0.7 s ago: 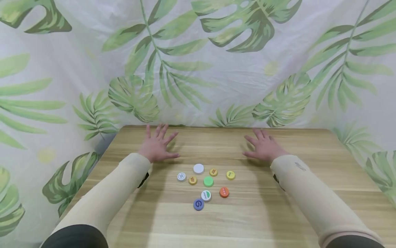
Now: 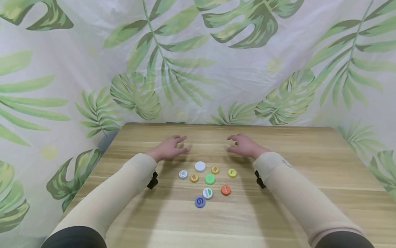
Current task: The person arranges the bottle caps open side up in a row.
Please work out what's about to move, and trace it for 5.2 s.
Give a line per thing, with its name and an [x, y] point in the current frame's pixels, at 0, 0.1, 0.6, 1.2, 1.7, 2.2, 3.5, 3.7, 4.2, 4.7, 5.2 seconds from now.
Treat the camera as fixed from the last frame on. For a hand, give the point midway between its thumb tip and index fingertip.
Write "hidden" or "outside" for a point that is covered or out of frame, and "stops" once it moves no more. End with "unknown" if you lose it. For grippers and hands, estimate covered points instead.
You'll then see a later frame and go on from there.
large plain white bottle cap: [200, 166] [200, 166] [200, 166] [200, 165] [201, 164] [201, 156] [190, 149] stops
left hand: [180, 142] [181, 143] [188, 153] [191, 161] [191, 162] [191, 153] [182, 150] stops
right hand: [220, 143] [217, 144] [202, 153] [198, 161] [199, 164] [196, 156] [185, 151] [185, 152] [185, 151] [187, 153] [176, 171]

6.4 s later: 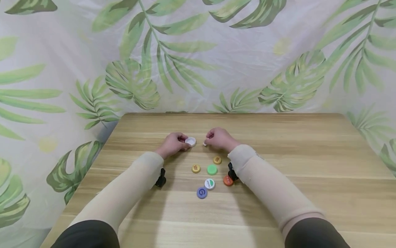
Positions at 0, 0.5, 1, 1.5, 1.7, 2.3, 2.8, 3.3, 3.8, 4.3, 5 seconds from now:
small gold bottle cap: [196, 168] [196, 168] [196, 168] [196, 168] [196, 168] [196, 168] [196, 168] [194, 167] [198, 150] [208, 145] [210, 143]
right hand: [199, 140] [199, 142] [194, 143] [193, 143] [193, 143] [197, 142] [187, 162] [187, 169] [191, 153] [201, 144] [205, 144]

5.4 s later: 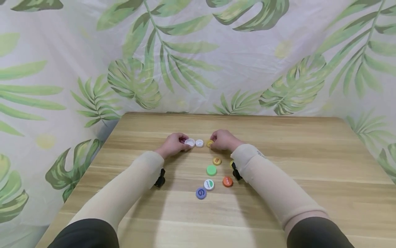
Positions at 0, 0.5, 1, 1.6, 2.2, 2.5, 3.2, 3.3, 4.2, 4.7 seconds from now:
small gold bottle cap: [217, 161] [217, 161] [217, 161] [216, 159] [218, 146] [220, 143] [224, 143] [224, 143] [216, 143] [217, 143]
right hand: [204, 144] [202, 144] [207, 152] [210, 159] [212, 147] [214, 143] [218, 144] [219, 145] [211, 145] [220, 150]

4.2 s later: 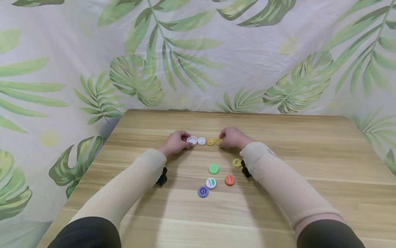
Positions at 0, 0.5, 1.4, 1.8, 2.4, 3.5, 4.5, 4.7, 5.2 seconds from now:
yellow bottle cap: [237, 163] [237, 163] [230, 154] [230, 140] [234, 139] [231, 141] stops
right hand: [213, 143] [223, 148] [224, 155] [222, 143] [226, 140] [225, 142] [223, 142] [224, 140] [210, 155]

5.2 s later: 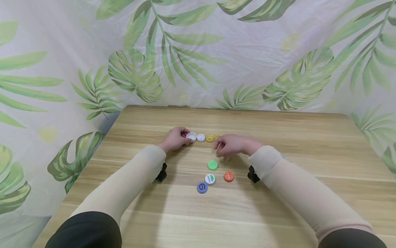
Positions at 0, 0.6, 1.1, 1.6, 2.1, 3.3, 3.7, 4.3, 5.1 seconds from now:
green bottle cap: [212, 165] [212, 164] [214, 155] [221, 136] [231, 129] [239, 135] [239, 136] stops
right hand: [210, 152] [204, 166] [207, 156] [213, 139] [221, 132] [232, 136] stops

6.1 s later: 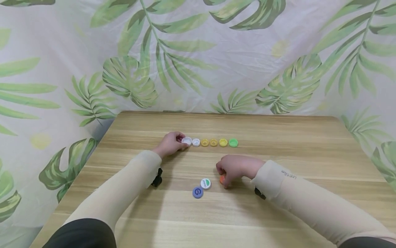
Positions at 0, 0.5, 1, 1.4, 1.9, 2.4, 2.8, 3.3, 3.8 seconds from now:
orange-red bottle cap: [223, 179] [223, 168] [228, 148] [235, 141] [244, 137] [244, 141] [243, 142] [242, 142] [242, 145]
right hand: [218, 179] [218, 168] [220, 153] [227, 143] [235, 138] [235, 142] [234, 143] [234, 143] [227, 136]

